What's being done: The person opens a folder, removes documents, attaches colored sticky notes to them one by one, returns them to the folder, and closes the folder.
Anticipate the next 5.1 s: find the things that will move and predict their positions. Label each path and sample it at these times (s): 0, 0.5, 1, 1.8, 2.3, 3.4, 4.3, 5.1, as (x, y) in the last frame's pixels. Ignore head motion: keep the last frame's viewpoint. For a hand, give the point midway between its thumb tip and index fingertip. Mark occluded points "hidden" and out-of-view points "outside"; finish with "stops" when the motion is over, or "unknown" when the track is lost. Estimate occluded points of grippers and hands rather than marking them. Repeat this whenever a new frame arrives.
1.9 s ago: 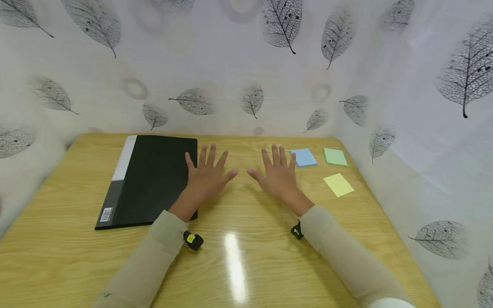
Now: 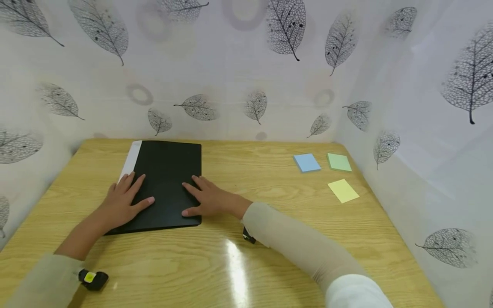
black folder: (156, 185) (160, 186) (180, 188) (223, 188) (239, 188) (240, 188) (238, 173) (193, 182)
left hand: (147, 187) (154, 194) (174, 199) (216, 200) (233, 199) (243, 218) (229, 203) (167, 199)
right hand: (182, 198) (186, 203) (202, 206) unknown

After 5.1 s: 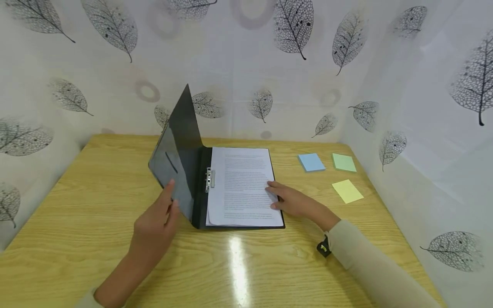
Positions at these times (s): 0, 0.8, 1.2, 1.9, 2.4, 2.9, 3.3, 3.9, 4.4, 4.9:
left hand: (174, 194) (131, 211) (132, 217) (178, 201) (205, 183) (207, 182) (205, 184) (206, 177) (208, 163) (209, 154)

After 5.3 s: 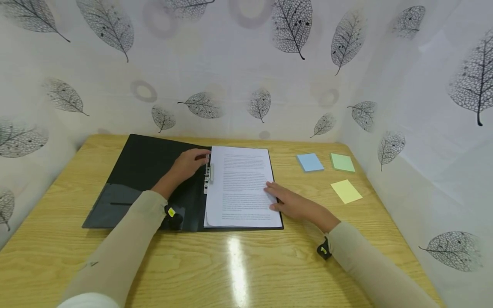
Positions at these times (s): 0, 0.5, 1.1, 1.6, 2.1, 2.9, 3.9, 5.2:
black folder: (194, 185) (194, 185) (194, 185) (194, 185) (194, 185) (192, 186) (190, 183) (138, 184)
stack of printed documents: (241, 186) (241, 186) (241, 186) (241, 186) (241, 186) (241, 186) (241, 186) (253, 190)
left hand: (209, 156) (209, 158) (196, 162) (166, 187) (119, 205) (108, 210) (160, 200) (98, 200)

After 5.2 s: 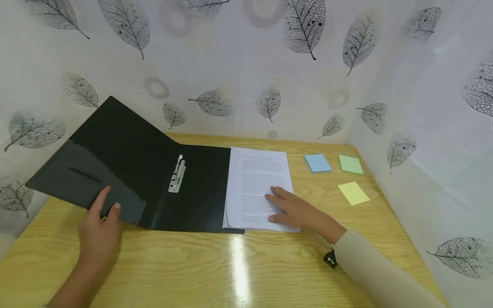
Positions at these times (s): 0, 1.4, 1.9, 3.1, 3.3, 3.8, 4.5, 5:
black folder: (150, 178) (93, 158) stops
stack of printed documents: (260, 188) (262, 189) (262, 189) (262, 188) (262, 189) (258, 191) (247, 192) (247, 192)
left hand: (112, 192) (28, 171) (55, 193) (232, 203) (232, 204) (227, 207) (215, 210) (215, 209)

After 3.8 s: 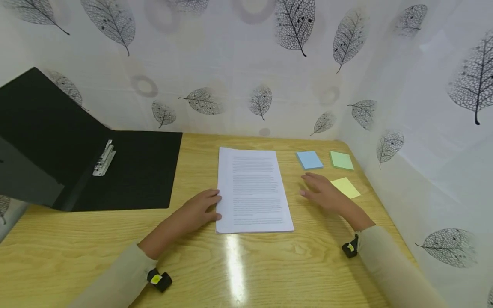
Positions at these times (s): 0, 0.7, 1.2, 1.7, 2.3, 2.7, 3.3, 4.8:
stack of printed documents: (251, 189) (239, 190) stops
yellow sticky note pad: (346, 187) (346, 187) (344, 189) (345, 189) (345, 189) (345, 193) (312, 189) (235, 185)
left hand: (220, 207) (207, 210) stops
right hand: (301, 183) (342, 183) (346, 185) (347, 182) (346, 181) (349, 182) (314, 173) (245, 189)

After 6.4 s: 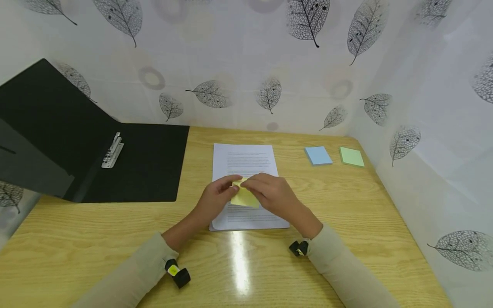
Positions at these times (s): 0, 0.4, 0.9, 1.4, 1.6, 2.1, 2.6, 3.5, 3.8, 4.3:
yellow sticky note pad: (244, 193) (240, 195) (239, 193) (238, 190) (237, 189) (220, 196) (166, 221) (154, 229) stops
single yellow sticky note: hidden (244, 185) (249, 185) (258, 173) (262, 169) (269, 164) (265, 165) (264, 166) stops
left hand: (240, 181) (235, 179) (233, 177) (231, 176) (230, 176) (211, 183) (159, 205) (144, 211) (172, 192) (243, 171)
right hand: (244, 188) (243, 190) (251, 181) (265, 167) (270, 163) (278, 158) (274, 160) stops

